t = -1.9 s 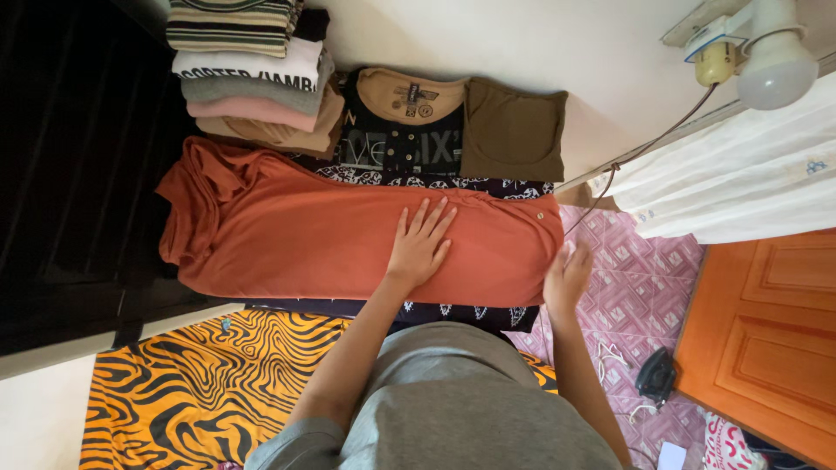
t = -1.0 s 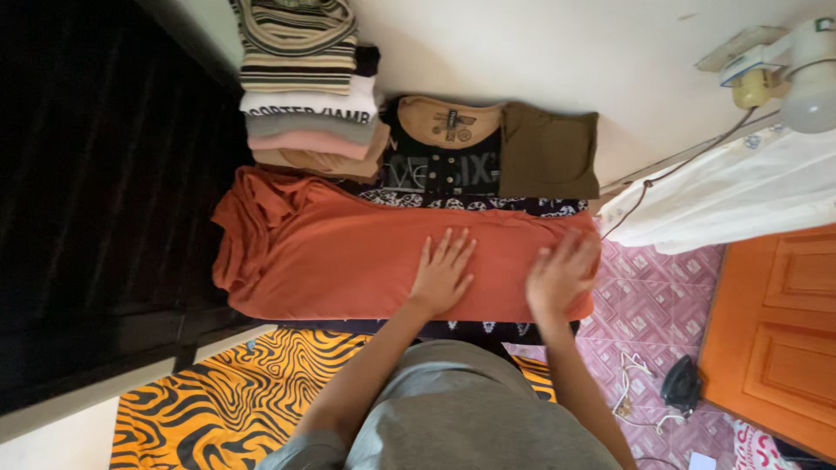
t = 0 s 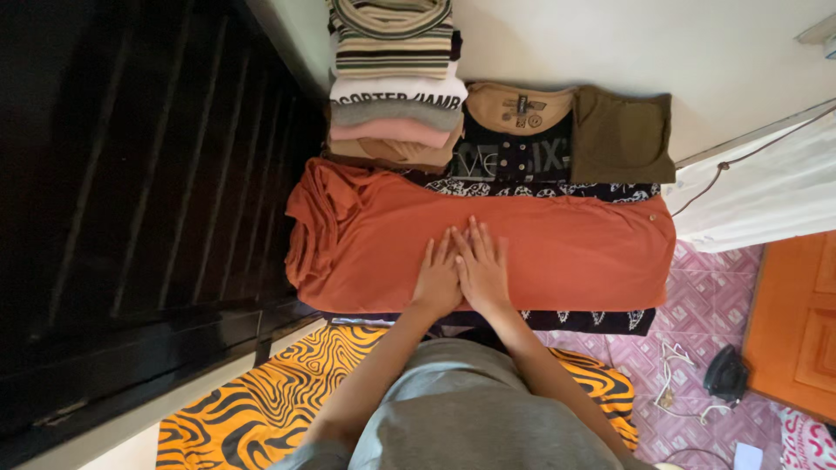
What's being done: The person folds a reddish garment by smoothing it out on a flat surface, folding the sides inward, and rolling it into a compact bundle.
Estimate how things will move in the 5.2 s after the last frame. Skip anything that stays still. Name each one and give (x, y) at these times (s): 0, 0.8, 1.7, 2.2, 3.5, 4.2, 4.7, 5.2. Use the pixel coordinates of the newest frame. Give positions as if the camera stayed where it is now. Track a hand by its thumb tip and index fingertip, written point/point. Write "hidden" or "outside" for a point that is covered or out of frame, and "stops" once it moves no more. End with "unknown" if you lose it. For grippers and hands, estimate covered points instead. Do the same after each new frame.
left hand: (464, 278)/(465, 247) (454, 285)/(450, 249) (415, 212)/(415, 188) (378, 200)/(379, 176) (455, 275)/(453, 240) (394, 274)/(381, 246) (482, 245)/(480, 211) (483, 244)/(482, 210)
right hand: (456, 259)/(458, 229) (475, 267)/(488, 238) (466, 261)/(468, 225) (569, 246)/(590, 220) (456, 261)/(454, 230) (584, 255)/(623, 238) (575, 261)/(593, 229) (569, 251)/(574, 242)

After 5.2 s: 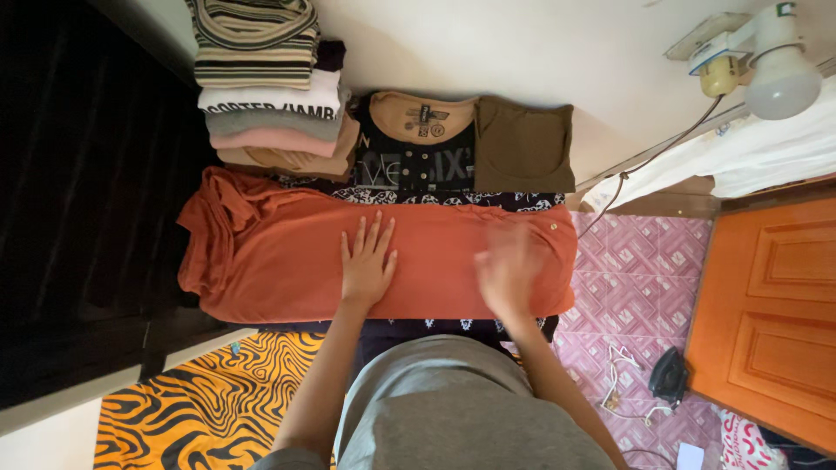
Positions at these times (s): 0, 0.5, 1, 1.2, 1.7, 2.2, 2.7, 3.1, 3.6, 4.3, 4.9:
left hand: (395, 253)/(391, 219) (395, 255)/(392, 221) (395, 253)/(391, 219) (394, 253)/(390, 219) (411, 258)/(392, 221) (327, 271)/(301, 234) (363, 251)/(359, 218) (296, 245)/(283, 216) (358, 276)/(353, 238) (322, 275)/(298, 246) (279, 276)/(265, 246)
right hand: (480, 259)/(484, 250) (529, 240)/(544, 211) (450, 274)/(456, 238) (455, 291)/(453, 259) (523, 264)/(549, 243) (490, 270)/(513, 243) (377, 253)/(382, 221) (453, 237)/(472, 208) (360, 271)/(367, 236) (413, 269)/(434, 241) (527, 279)/(558, 261)

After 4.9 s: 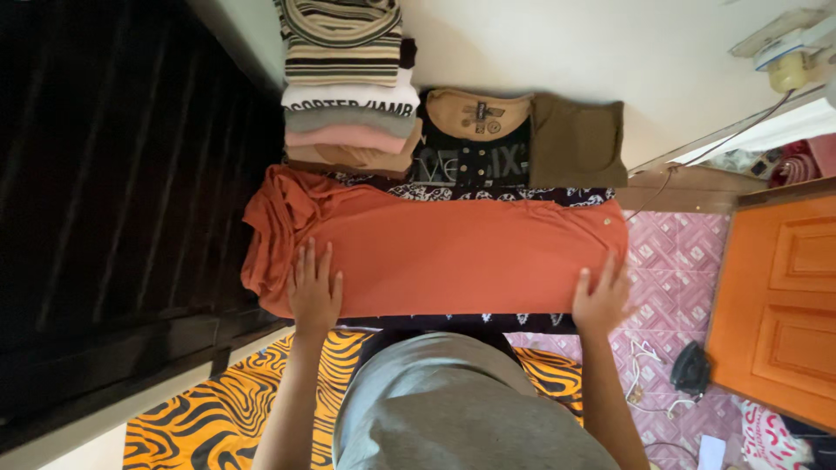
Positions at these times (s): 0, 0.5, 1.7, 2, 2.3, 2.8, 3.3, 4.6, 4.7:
left hand: (341, 273)/(327, 243) (487, 248)/(494, 219) (490, 251)/(493, 215) (489, 251)/(494, 217) (472, 259)/(473, 223) (352, 240)/(332, 221) (364, 280)/(354, 244) (412, 236)/(404, 210) (429, 239)/(426, 208)
right hand: (582, 273)/(613, 254) (492, 243)/(503, 211) (574, 244)/(595, 216) (578, 238)/(602, 218) (504, 245)/(515, 214) (519, 243)/(545, 218) (475, 270)/(490, 237) (471, 235)/(488, 216) (434, 238)/(442, 211)

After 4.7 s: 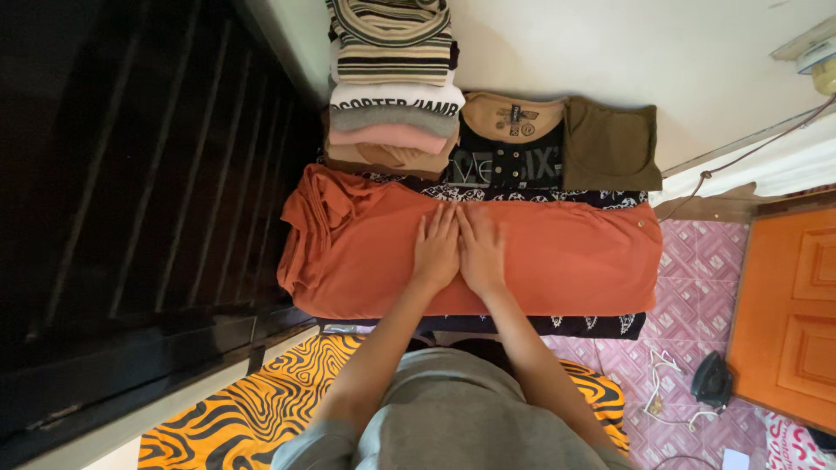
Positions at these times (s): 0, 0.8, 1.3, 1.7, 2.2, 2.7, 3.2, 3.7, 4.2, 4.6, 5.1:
left hand: (458, 237)/(456, 206) (427, 257)/(424, 230) (361, 277)/(350, 245) (445, 288)/(441, 253) (381, 284)/(370, 249) (511, 249)/(514, 215) (521, 244)/(515, 209) (517, 244)/(511, 208) (537, 267)/(524, 217) (488, 284)/(485, 244) (401, 251)/(398, 225)
right hand: (462, 237)/(471, 210) (473, 252)/(483, 222) (561, 265)/(583, 240) (486, 272)/(500, 244) (602, 275)/(625, 251) (522, 263)/(525, 232) (624, 229)/(640, 209) (543, 288)/(543, 253) (607, 271)/(635, 248) (535, 269)/(550, 238) (513, 247)/(535, 222)

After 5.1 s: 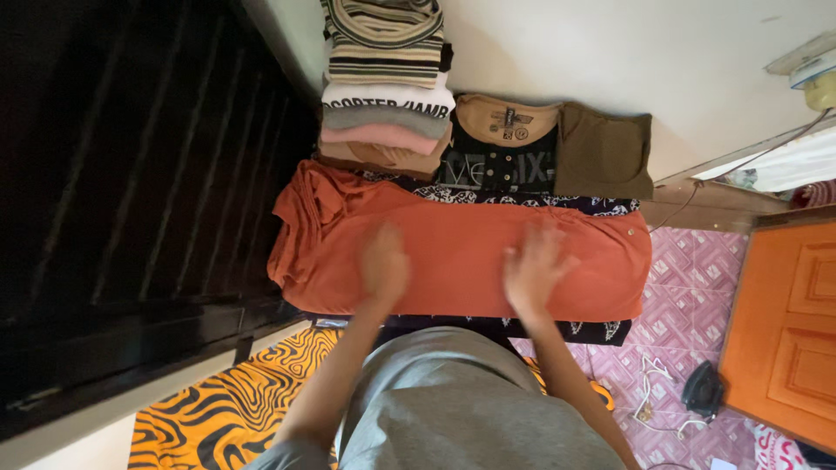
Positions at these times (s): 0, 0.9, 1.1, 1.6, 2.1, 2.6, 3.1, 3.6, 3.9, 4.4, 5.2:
reddish-orange long-sleeved garment: (457, 256) (460, 253) (464, 252) (446, 256) (450, 254) (435, 252) (452, 255) (462, 255) stops
left hand: (399, 252)/(396, 226) (324, 243)/(304, 221) (314, 238)/(310, 237) (343, 228)/(341, 227) (365, 252)/(371, 240) (273, 172)/(262, 141) (300, 61)/(272, 17) (370, 250)/(357, 219) (327, 254)/(318, 238) (310, 294)/(304, 282) (305, 310)/(297, 301)
right hand: (510, 251)/(533, 227) (528, 243)/(547, 222) (483, 250)/(494, 228) (404, 267)/(399, 239) (462, 250)/(450, 245) (549, 285)/(546, 264) (622, 299)/(614, 286) (611, 282)/(610, 292) (659, 236)/(659, 236) (640, 237)/(648, 234) (579, 220)/(582, 211)

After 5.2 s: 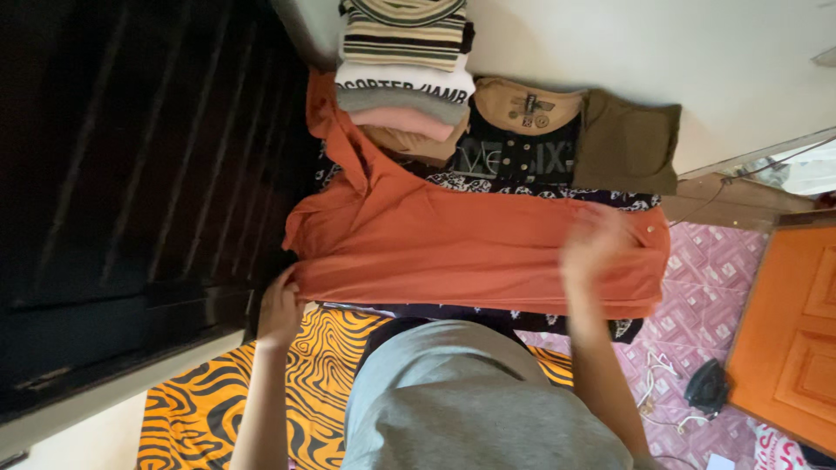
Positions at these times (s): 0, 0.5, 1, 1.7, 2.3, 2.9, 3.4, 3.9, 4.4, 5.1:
left hand: (303, 295)/(296, 286) (285, 293)/(284, 275) (294, 296)/(293, 279) (371, 278)/(373, 246) (310, 279)/(297, 263) (448, 229)/(449, 219) (434, 230)/(427, 220) (410, 270)/(397, 221) (414, 291)/(394, 222) (496, 283)/(500, 263)
right hand: (586, 218)/(590, 208) (432, 189)/(434, 192) (438, 193)/(446, 178) (397, 272)/(391, 246) (618, 277)/(649, 263) (658, 278)/(663, 281) (656, 280)/(640, 271) (738, 291)/(661, 276) (654, 286)/(646, 278) (532, 287)/(537, 262)

